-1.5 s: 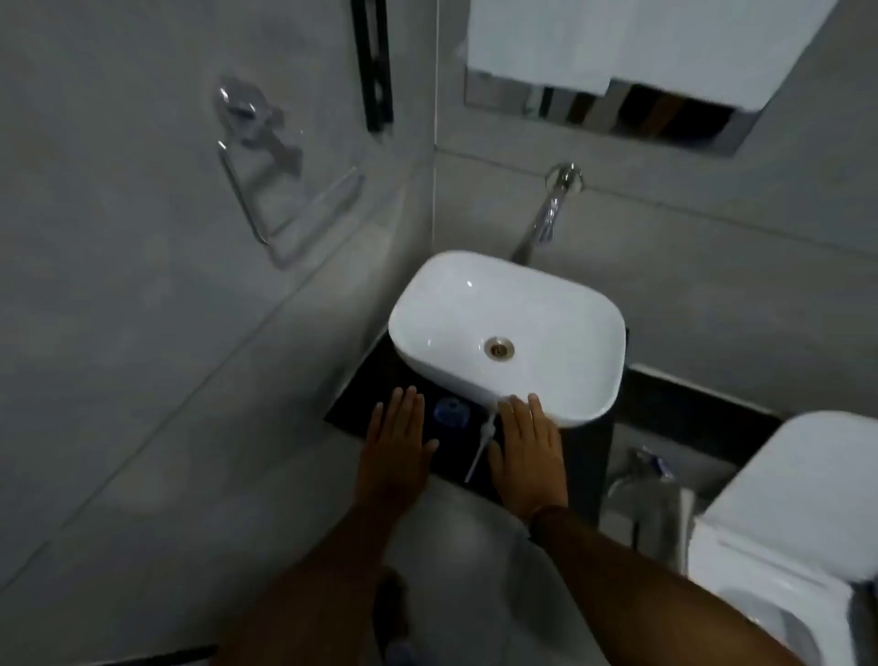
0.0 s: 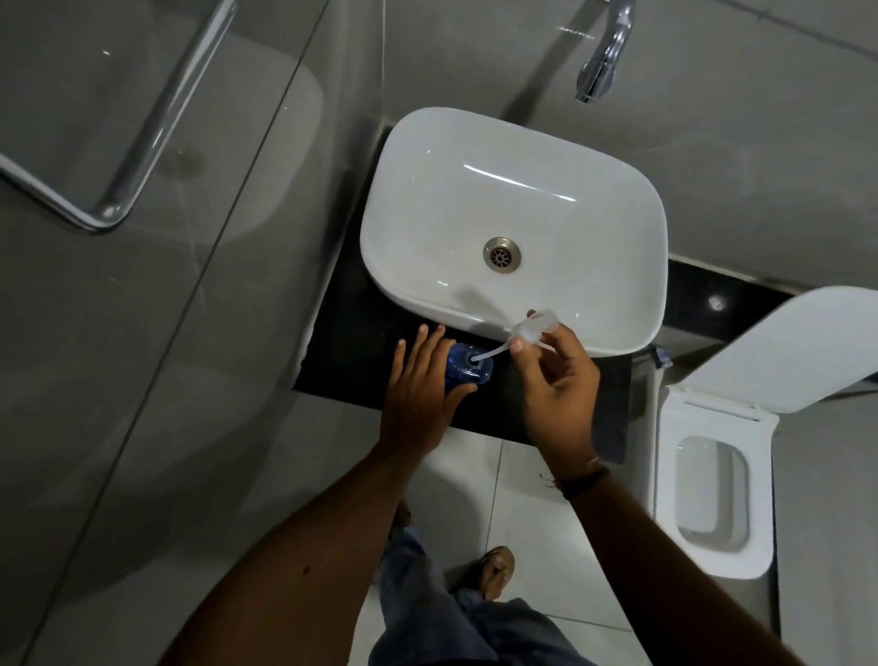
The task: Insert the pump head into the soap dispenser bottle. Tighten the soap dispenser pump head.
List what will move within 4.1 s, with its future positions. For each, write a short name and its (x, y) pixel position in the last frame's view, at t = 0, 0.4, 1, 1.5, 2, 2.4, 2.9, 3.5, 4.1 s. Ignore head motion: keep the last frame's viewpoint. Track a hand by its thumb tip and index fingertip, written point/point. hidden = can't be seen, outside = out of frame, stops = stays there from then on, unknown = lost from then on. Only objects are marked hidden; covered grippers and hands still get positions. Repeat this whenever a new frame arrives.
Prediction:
white soap dispenser pump head: (528, 331) (477, 356) (480, 353) (481, 357) stops
right hand: (521, 343)/(527, 320) (471, 368)/(473, 344) (469, 364)/(471, 349) (461, 388)/(493, 372) (464, 385)/(486, 357) (471, 371)/(476, 353) (463, 360)/(483, 363) (450, 355)/(488, 357) (466, 382)/(479, 348)

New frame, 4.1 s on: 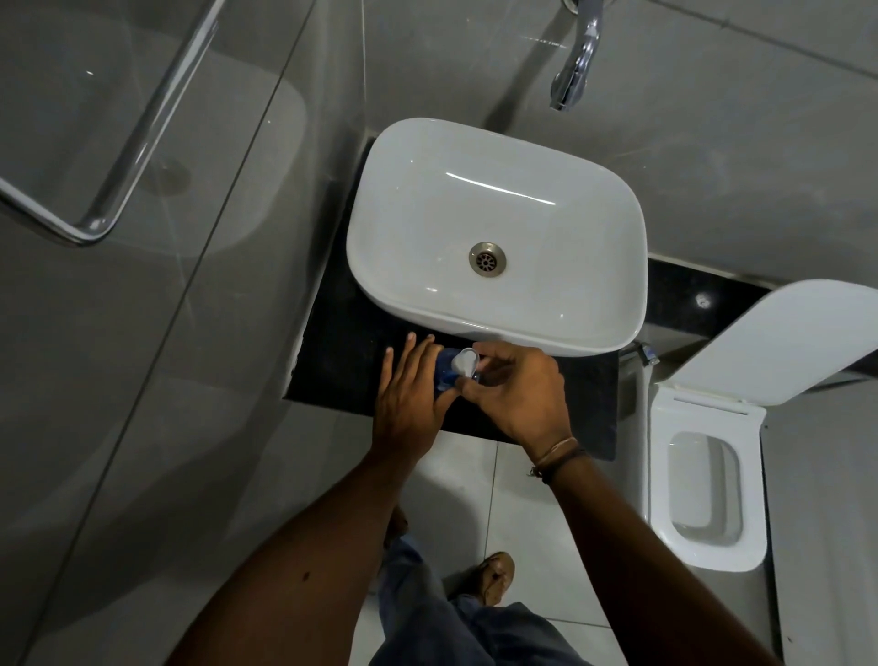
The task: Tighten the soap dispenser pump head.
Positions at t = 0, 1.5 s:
white soap dispenser pump head: (465, 363) (353, 336)
blue soap dispenser bottle: (450, 369) (351, 348)
left hand: (454, 381)/(430, 346) (358, 354)/(325, 325)
right hand: (455, 384)/(466, 351) (366, 366)/(371, 328)

